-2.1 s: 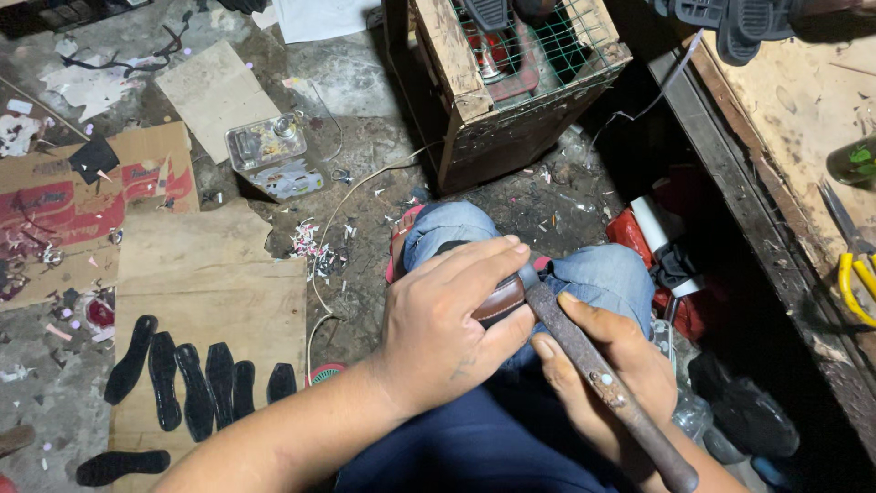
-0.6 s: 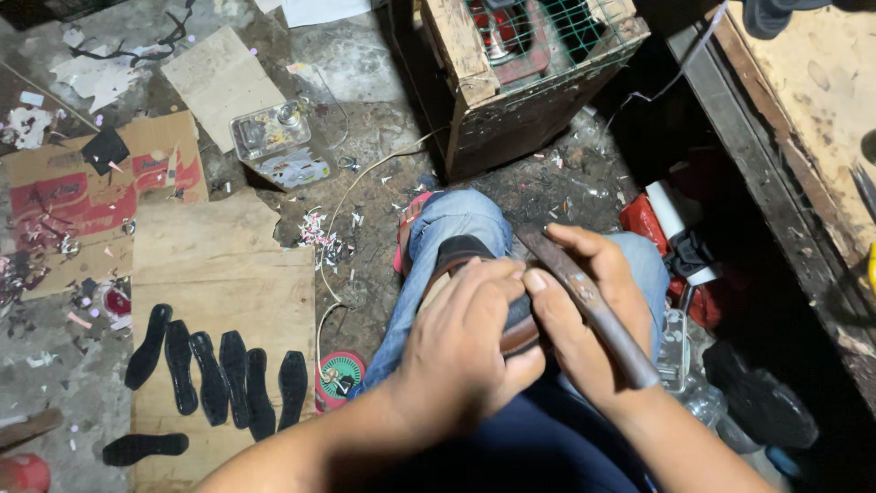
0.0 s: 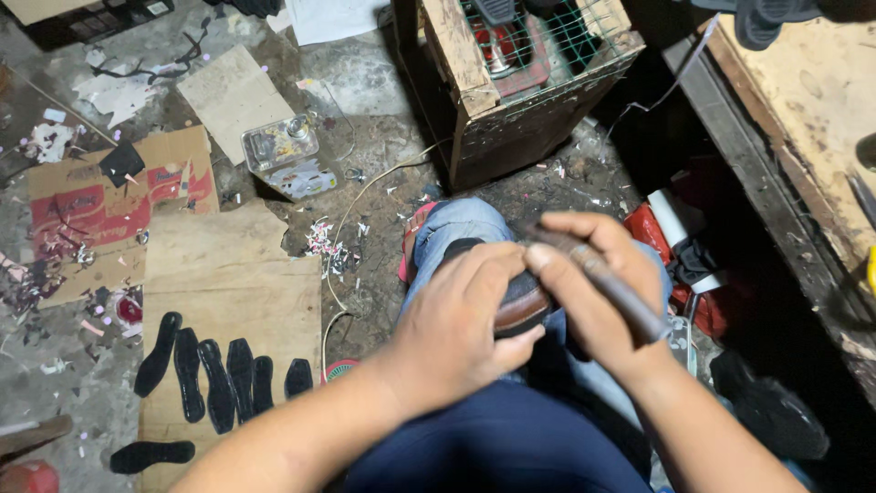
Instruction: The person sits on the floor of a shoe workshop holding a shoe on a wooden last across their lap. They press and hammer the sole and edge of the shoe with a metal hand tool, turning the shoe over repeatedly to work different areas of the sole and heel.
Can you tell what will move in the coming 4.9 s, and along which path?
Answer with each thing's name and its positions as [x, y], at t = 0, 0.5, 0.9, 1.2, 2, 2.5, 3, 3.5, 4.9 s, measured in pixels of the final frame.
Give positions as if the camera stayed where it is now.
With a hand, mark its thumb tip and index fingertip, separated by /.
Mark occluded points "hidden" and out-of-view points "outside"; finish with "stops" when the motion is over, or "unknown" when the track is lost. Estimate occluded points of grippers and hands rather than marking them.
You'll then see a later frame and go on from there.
black shoe with brown trim on wooden last: [506, 293] [477, 296] [460, 288] [471, 299] [523, 349] [502, 322] [492, 292] [498, 299] [494, 299]
cobbler's hammer with wooden handle: [600, 279] [607, 340] [552, 369] [616, 350] [678, 388] [643, 338] [572, 253] [593, 267] [571, 303]
left hand: [536, 337]/[529, 261] [506, 311]/[505, 230] [477, 295]/[484, 222] [476, 315]/[498, 245] [538, 368]/[563, 308] [522, 289]/[548, 254] [513, 232]/[525, 218] [522, 239]/[528, 221] [517, 257]/[520, 221]
right hand: [552, 259]/[557, 222] [556, 325]/[571, 274] [513, 343]/[519, 303] [557, 339]/[572, 290] [585, 376]/[585, 343] [577, 323]/[577, 287] [537, 232]/[547, 201] [555, 257]/[561, 219] [530, 298]/[540, 257]

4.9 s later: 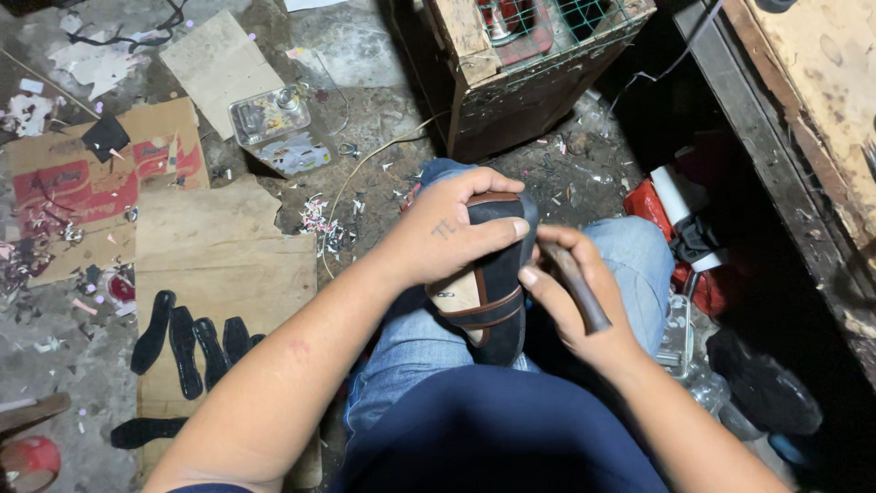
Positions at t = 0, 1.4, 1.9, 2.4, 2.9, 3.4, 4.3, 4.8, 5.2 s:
black shoe with brown trim on wooden last: [493, 277] [465, 291] [459, 250] [473, 192] [477, 185] [481, 187] [487, 193] [487, 195] [462, 197]
cobbler's hammer with wooden handle: [572, 281] [626, 399] [590, 353] [603, 322] [574, 320] [582, 312] [596, 286] [596, 272] [618, 280]
left hand: [517, 232]/[520, 195] [490, 301]/[469, 229] [420, 272]/[479, 258] [451, 207]/[488, 191] [455, 212]/[490, 193] [455, 224]/[492, 204] [456, 229]/[494, 210] [456, 232]/[491, 210] [440, 207]/[476, 181]
right hand: [530, 275]/[540, 233] [548, 396]/[538, 349] [537, 358]/[534, 323] [546, 311]/[559, 277] [523, 299]/[535, 282] [527, 308]/[537, 286] [539, 293]/[559, 282] [538, 273]/[555, 270] [561, 268]/[579, 240]

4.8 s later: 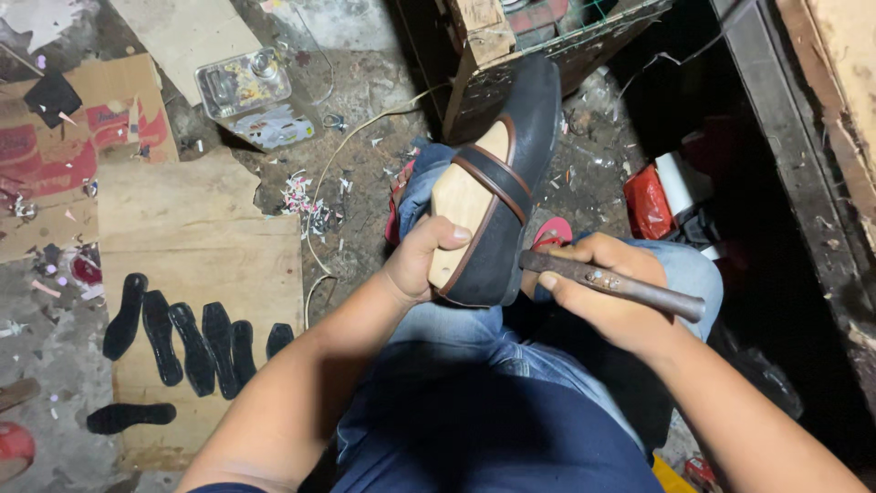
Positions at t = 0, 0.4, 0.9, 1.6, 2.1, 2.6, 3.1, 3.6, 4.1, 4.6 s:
black shoe with brown trim on wooden last: [493, 189] [467, 196] [479, 257] [476, 270] [489, 242] [479, 207] [477, 225] [479, 224] [514, 265] [509, 245]
cobbler's hammer with wooden handle: [609, 282] [638, 298] [632, 398] [622, 419] [685, 369] [646, 429] [677, 374] [666, 356] [702, 409] [663, 329]
left hand: [457, 230]/[495, 205] [443, 208]/[483, 177] [446, 259]/[496, 226] [453, 285]/[508, 255] [463, 294]/[515, 245] [460, 311]/[514, 231] [437, 311]/[513, 213] [467, 326]/[528, 250] [470, 313]/[569, 258] [499, 317]/[546, 259]
right hand: [546, 281]/[564, 276] [575, 281]/[596, 251] [568, 356]/[609, 321] [565, 386]/[591, 354] [600, 342]/[618, 303] [576, 378]/[615, 337] [605, 363]/[655, 284] [603, 326]/[633, 276] [626, 395]/[674, 330] [603, 298]/[622, 256]

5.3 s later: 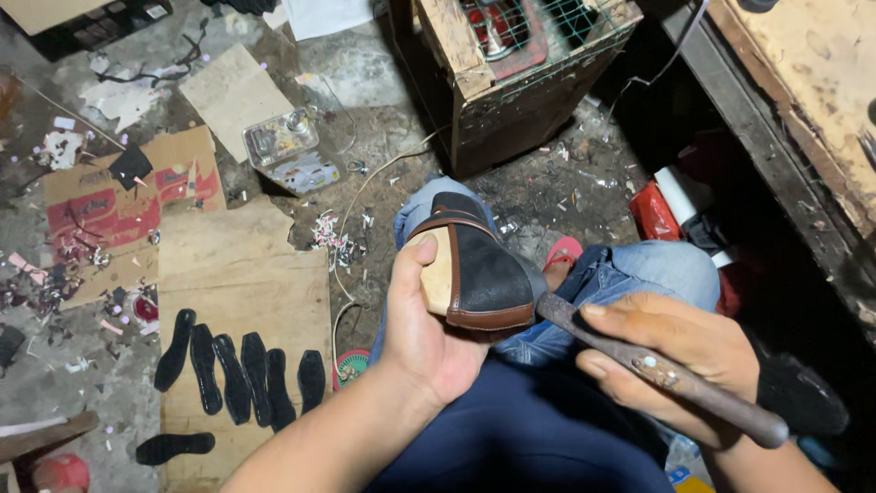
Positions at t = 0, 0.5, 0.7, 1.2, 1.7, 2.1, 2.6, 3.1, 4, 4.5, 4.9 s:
black shoe with brown trim on wooden last: [468, 263] [464, 266] [475, 246] [474, 244] [470, 246] [466, 253] [476, 261] [480, 264] [485, 267] [444, 231] [444, 276]
cobbler's hammer with wooden handle: [654, 367] [643, 355] [658, 296] [629, 346] [662, 295] [592, 290] [616, 304] [617, 317] [606, 304] [596, 317] [571, 315]
left hand: [425, 240]/[484, 236] [423, 243]/[480, 235] [422, 219]/[477, 216] [426, 221]/[478, 216] [415, 226]/[475, 216] [414, 236]/[483, 221] [426, 244]/[514, 235] [435, 251]/[528, 244] [457, 276]/[503, 255] [436, 262]/[451, 218] [418, 198]/[414, 191]
right hand: [591, 369]/[592, 312] [561, 339]/[544, 287] [577, 305]/[561, 253] [558, 318]/[542, 260] [579, 281]/[589, 212] [527, 289]/[554, 217] [552, 299]/[566, 240] [556, 313]/[575, 249] [552, 340]/[571, 246] [541, 344]/[542, 277] [521, 318]/[523, 290]

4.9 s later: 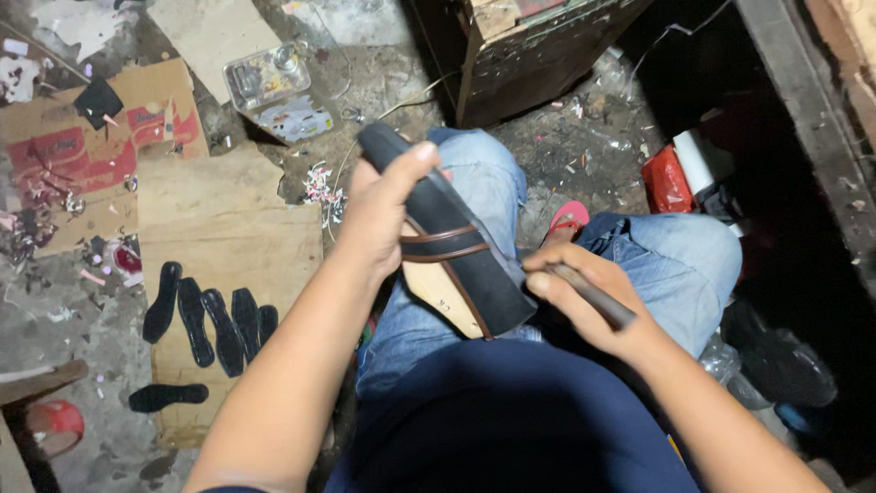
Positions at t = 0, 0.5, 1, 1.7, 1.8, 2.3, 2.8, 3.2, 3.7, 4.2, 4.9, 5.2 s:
black shoe with brown trim on wooden last: [452, 244] [446, 242] [452, 243] [449, 240] [449, 239] [451, 239] [470, 242] [476, 243] [473, 236] [477, 237] [489, 242] [485, 236]
cobbler's hammer with wooden handle: [586, 290] [580, 327] [542, 275] [550, 290] [550, 291] [548, 286] [596, 278] [591, 247] [574, 281] [583, 283] [561, 228] [566, 267]
left hand: [427, 154]/[421, 145] [435, 162]/[425, 161] [439, 167]/[430, 157] [448, 164]/[437, 147] [451, 163]/[438, 144] [451, 164]/[439, 148] [485, 173]/[484, 170] [499, 166]/[491, 160] [478, 156]/[483, 165] [463, 143]/[473, 131] [478, 142]/[480, 136] [473, 145]/[478, 137]
right hand: [532, 291]/[535, 260] [538, 316]/[541, 281] [507, 265]/[514, 235] [504, 274]/[510, 246] [505, 275]/[513, 246] [504, 276]/[510, 245] [554, 282]/[553, 289] [537, 267]/[550, 278] [531, 269]/[541, 277] [527, 274]/[558, 278] [512, 210]/[537, 218] [516, 237]/[539, 241]

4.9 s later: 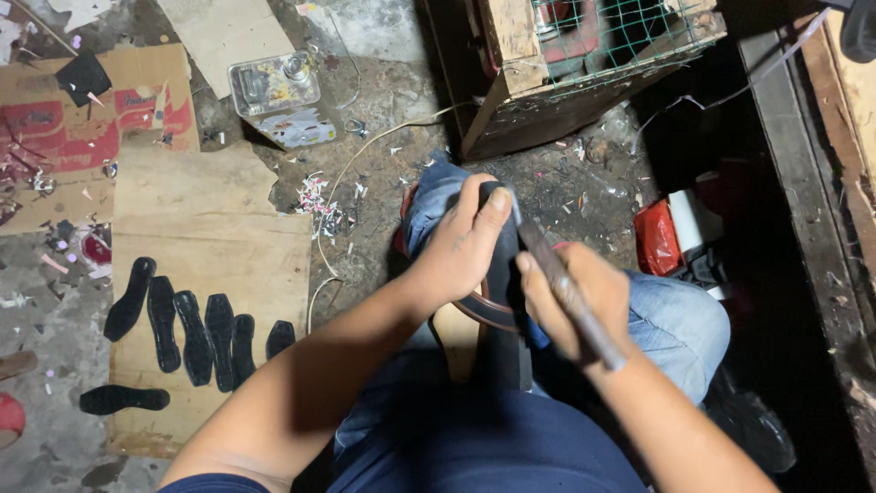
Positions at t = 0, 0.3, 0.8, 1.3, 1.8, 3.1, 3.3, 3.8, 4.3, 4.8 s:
black shoe with brown trim on wooden last: [493, 294] [489, 289] [496, 295] [512, 308] [528, 325] [541, 308] [544, 322] [543, 289] [527, 334] [570, 354]
cobbler's hammer with wooden handle: [568, 294] [569, 334] [552, 227] [660, 315] [695, 449] [675, 484] [725, 491] [656, 466] [721, 466] [686, 435]
left hand: [495, 195]/[494, 185] [490, 198]/[493, 186] [490, 197]/[494, 182] [557, 330]/[522, 224] [573, 374]/[563, 281] [597, 383]/[618, 327] [581, 379]/[609, 329] [589, 344]/[605, 280] [579, 392]/[595, 350] [578, 413]/[620, 301]
right hand: [522, 269]/[545, 279] [523, 297]/[545, 303] [510, 209]/[537, 221] [611, 302]/[605, 295] [639, 432]/[636, 402] [610, 429]/[648, 434] [627, 439]/[660, 442] [594, 410]/[634, 405] [626, 434]/[662, 439] [619, 428]/[652, 369]

